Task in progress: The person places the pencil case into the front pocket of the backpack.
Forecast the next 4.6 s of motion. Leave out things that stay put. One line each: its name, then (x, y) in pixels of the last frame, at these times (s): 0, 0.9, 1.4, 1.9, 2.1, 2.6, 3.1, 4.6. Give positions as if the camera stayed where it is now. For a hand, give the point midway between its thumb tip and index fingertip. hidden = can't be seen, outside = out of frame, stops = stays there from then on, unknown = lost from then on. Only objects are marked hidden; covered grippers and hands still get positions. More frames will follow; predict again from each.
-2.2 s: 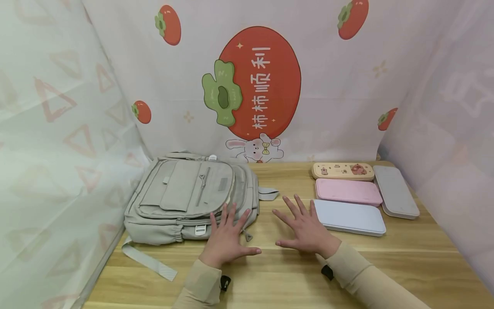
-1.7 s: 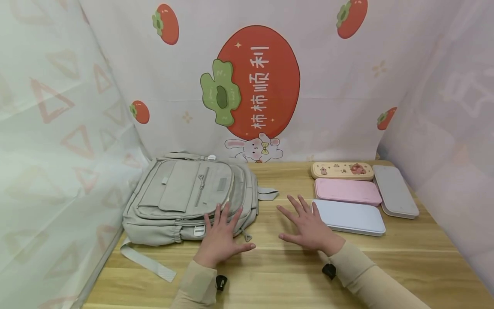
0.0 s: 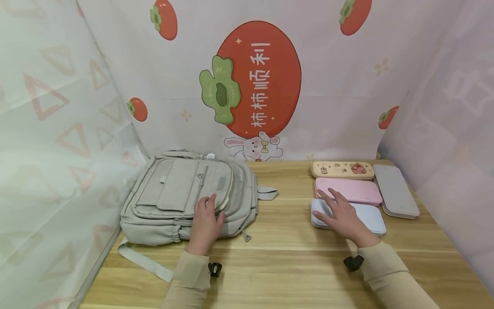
light blue pencil case: (351, 216) (351, 216) (351, 216) (348, 217) (347, 218) (347, 218) (346, 217) (342, 212)
left hand: (219, 204) (222, 192) (225, 188) (228, 185) (229, 185) (228, 187) (226, 184) (191, 172)
right hand: (318, 203) (365, 203) (371, 207) (373, 214) (373, 217) (373, 221) (372, 220) (373, 213)

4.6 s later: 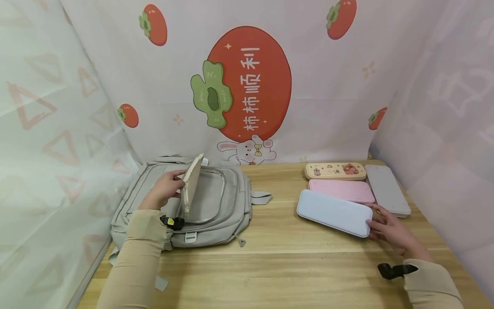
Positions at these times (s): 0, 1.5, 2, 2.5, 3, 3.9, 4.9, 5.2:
light blue pencil case: (334, 213) (302, 195) (281, 192) (269, 193) (258, 192) (241, 191) (226, 197) (225, 198)
left hand: (184, 176) (163, 179) stops
right hand: (365, 212) (332, 195) (312, 189) (299, 187) (289, 186) (270, 184) (254, 189) (253, 189)

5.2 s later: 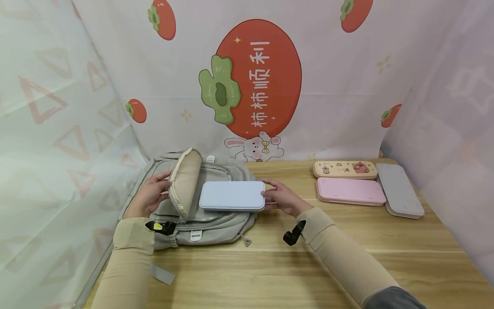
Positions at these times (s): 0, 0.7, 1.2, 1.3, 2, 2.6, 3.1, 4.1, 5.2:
light blue pencil case: (232, 196) (229, 196) (222, 197) (221, 197) (217, 197) (211, 197) (206, 198) stops
right hand: (261, 187) (256, 186) (250, 187) (248, 188) (244, 189) (235, 190) (228, 191) (220, 193) (225, 195)

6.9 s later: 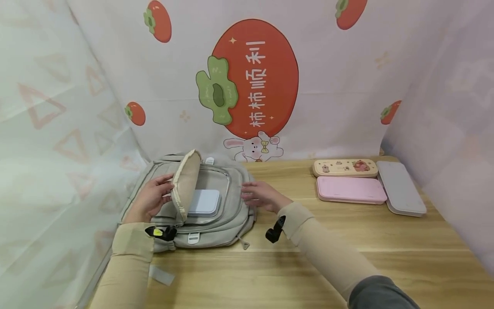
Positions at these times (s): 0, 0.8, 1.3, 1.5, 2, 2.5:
right hand: (242, 188) (275, 183) (292, 182) (300, 179) (324, 176) (355, 175)

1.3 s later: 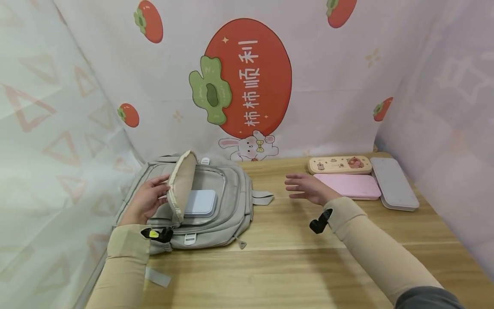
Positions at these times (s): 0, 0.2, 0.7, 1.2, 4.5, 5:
right hand: (288, 180) (295, 178) (319, 174) (349, 172) (408, 199) (417, 194)

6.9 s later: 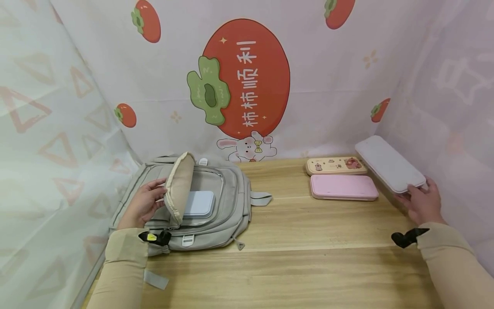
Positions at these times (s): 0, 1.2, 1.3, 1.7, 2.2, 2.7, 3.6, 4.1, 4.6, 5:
pale gray pencil case: (390, 164) (347, 159) (342, 159) (321, 162) (303, 162) (291, 163) (276, 166) (267, 166) (260, 168) (254, 169)
right hand: (413, 177) (374, 167) (370, 166) (349, 165) (333, 164) (323, 162) (307, 164) (299, 164) (291, 166) (284, 167)

